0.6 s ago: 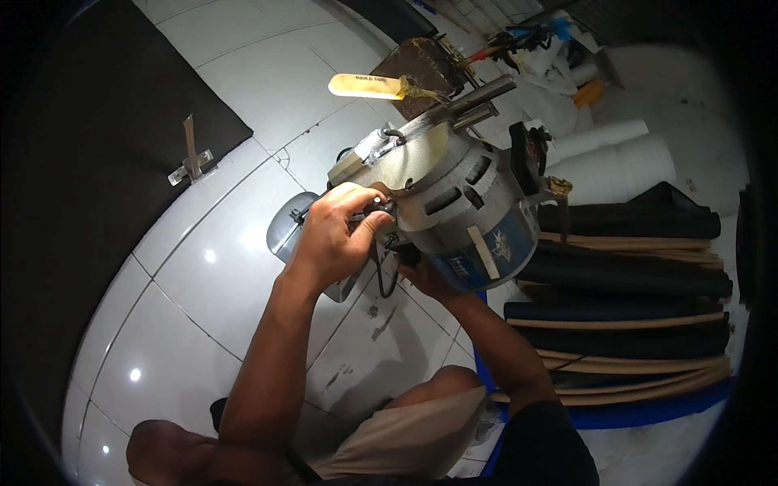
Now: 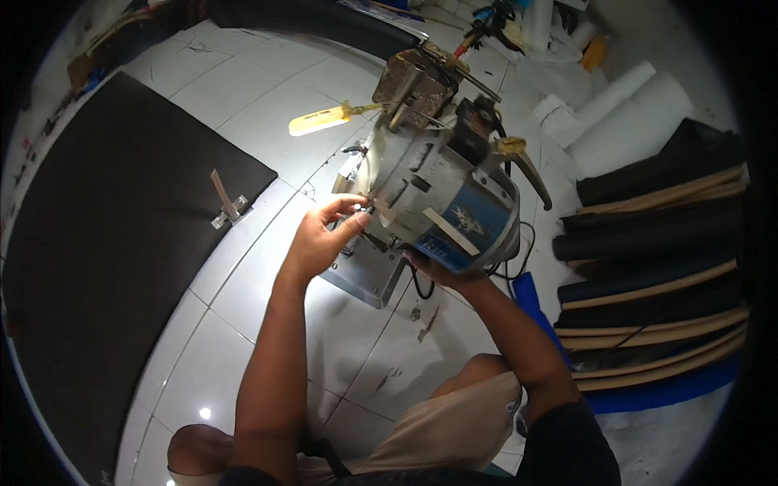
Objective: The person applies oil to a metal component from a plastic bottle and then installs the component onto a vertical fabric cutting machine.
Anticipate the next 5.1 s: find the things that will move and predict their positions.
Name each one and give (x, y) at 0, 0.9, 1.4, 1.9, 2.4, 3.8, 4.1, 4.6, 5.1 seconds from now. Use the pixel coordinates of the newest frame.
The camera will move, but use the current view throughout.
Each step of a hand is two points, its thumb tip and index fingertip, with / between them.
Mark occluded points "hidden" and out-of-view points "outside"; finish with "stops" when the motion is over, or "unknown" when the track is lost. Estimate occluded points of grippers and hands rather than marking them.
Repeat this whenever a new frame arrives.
vertical fabric cutting machine: (425, 200) (403, 191) (403, 184) (405, 185) (411, 184) stops
left hand: (366, 220)/(366, 208) (353, 247)/(327, 212) (369, 226)/(357, 205) (370, 227)/(362, 218) (321, 163)/(321, 141) (342, 181)/(350, 143) (363, 190)/(357, 143) (360, 194)/(354, 148) (363, 199)/(355, 148)
right hand: (408, 256)/(411, 229) (408, 238)/(407, 208) (401, 234)/(400, 213) (405, 236)/(406, 213) (403, 257)/(421, 239) (384, 227)/(387, 221) stops

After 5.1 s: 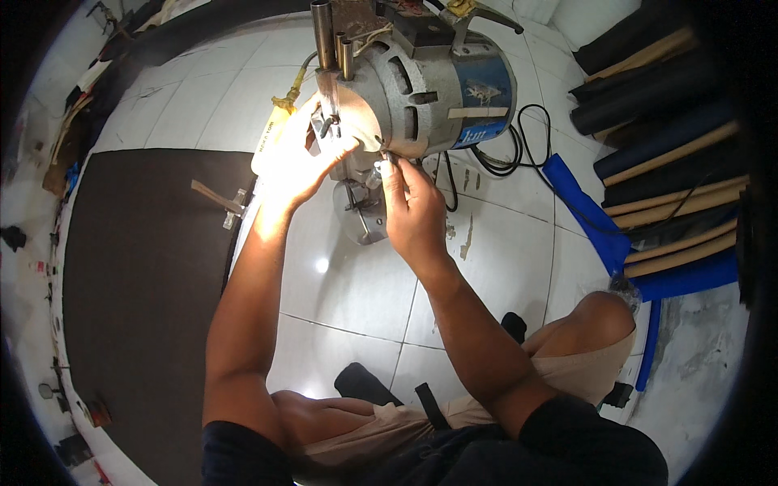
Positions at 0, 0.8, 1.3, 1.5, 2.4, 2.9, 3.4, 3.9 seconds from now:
vertical fabric cutting machine: (399, 109) (410, 110) (417, 112) (407, 110) (406, 114) (413, 115) (408, 111) (404, 111)
left hand: (354, 145)/(326, 101) (258, 265)/(250, 248) (240, 330)/(209, 339) (240, 333)/(211, 341) (255, 144)/(250, 149) (324, 105)/(317, 105) (317, 105)/(308, 100) (314, 104)/(304, 98)
right hand: (385, 170)/(386, 161) (433, 155)/(422, 134) (419, 172)/(422, 153) (420, 165)/(414, 155) (438, 166)/(426, 142) (438, 161)/(429, 148) (433, 164)/(430, 148) (431, 166)/(424, 144)

